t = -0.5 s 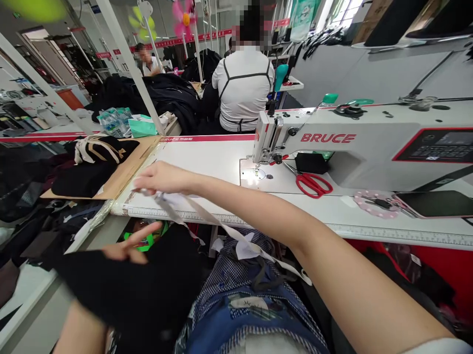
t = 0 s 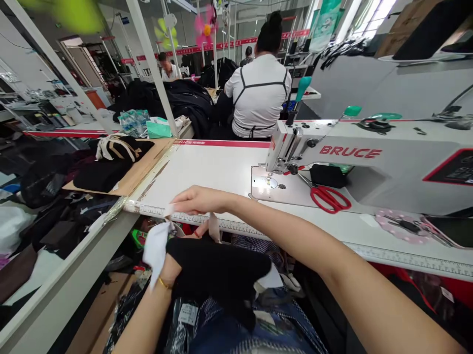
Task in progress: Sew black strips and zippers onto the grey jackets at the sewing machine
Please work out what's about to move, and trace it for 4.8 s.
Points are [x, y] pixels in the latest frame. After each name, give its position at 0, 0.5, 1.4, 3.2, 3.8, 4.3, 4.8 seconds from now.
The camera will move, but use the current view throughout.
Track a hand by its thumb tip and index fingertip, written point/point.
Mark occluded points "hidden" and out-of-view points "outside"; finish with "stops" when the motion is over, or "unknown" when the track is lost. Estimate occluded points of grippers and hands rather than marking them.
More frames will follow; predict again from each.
stack of black fabric panels: hidden [189, 204] [221, 192] stops
cream fabric tape: [213, 226] [240, 250] [258, 206] [189, 200] [189, 200] [269, 225] [257, 214]
small dark brown fabric pieces: [16, 273] [16, 273] hidden [18, 230] [230, 139] [253, 137] [253, 137]
right hand: [174, 209]/[169, 214] [217, 226]/[215, 226] [247, 178]/[252, 181] [237, 193]/[235, 187] [240, 196]/[235, 191] [258, 187]/[255, 188] [255, 174]/[253, 175]

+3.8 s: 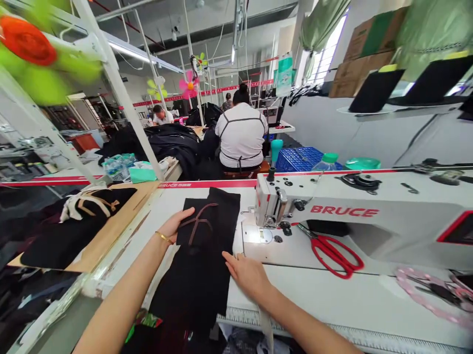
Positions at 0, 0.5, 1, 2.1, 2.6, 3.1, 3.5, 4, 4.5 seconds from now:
cream fabric tape: [265, 325] [273, 291] [256, 275] [222, 261] [215, 243] [216, 248] [216, 239] [222, 248] [234, 254]
small dark brown fabric pieces: [197, 226] [224, 226] stops
left hand: [196, 210]/[203, 216] [194, 227]/[195, 226] [186, 233]/[184, 234] [226, 234]/[229, 232] [212, 227]/[217, 232] [213, 241]/[220, 247] [212, 236]/[216, 237] [209, 250]/[218, 235] [211, 254]/[217, 237]
right hand: [229, 262]/[223, 253] [249, 247]/[246, 247] [244, 228]/[242, 228] [203, 235]/[209, 232] [354, 214]/[330, 210] [312, 292]/[301, 291] [216, 233]/[203, 230] [225, 231]/[234, 240] [399, 350]/[389, 328]

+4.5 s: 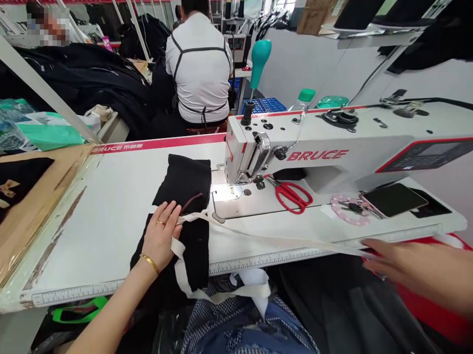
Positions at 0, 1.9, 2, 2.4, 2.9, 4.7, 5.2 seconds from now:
stack of black fabric panels: [181, 226] [181, 226] [181, 226] [195, 240] [193, 236] stops
cream fabric tape: [205, 216] [212, 227] [214, 229] [212, 230] [218, 234] hidden hidden
left hand: [178, 225]/[182, 206] [200, 223]/[206, 220] [206, 220]/[210, 226] [207, 224]/[204, 231] [210, 229]/[218, 228] unknown
right hand: [341, 263]/[334, 248] [207, 219]/[212, 222] unknown

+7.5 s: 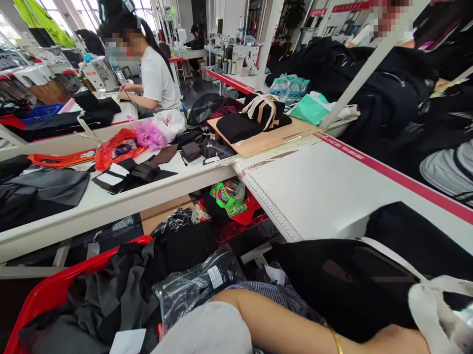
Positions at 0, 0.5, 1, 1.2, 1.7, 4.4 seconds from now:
cream fabric tape: hidden hidden [439, 286] [445, 296] [448, 295] [433, 308]

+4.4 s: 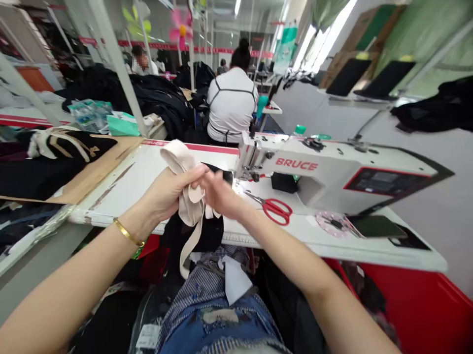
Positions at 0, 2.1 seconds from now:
left hand: [203, 168]/[202, 172] [51, 274]/[54, 270]

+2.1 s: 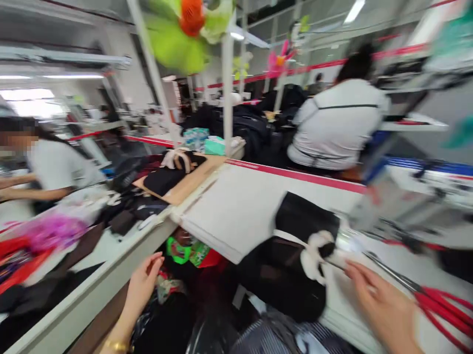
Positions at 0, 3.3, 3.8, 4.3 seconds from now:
stack of black fabric panels: [294, 258] [133, 316] [134, 309] hidden
cream fabric tape: [314, 254] [136, 296] [134, 293] hidden
left hand: [162, 259]/[162, 254] [120, 309]/[124, 309] [117, 305]/[121, 306] [126, 319]/[123, 316]

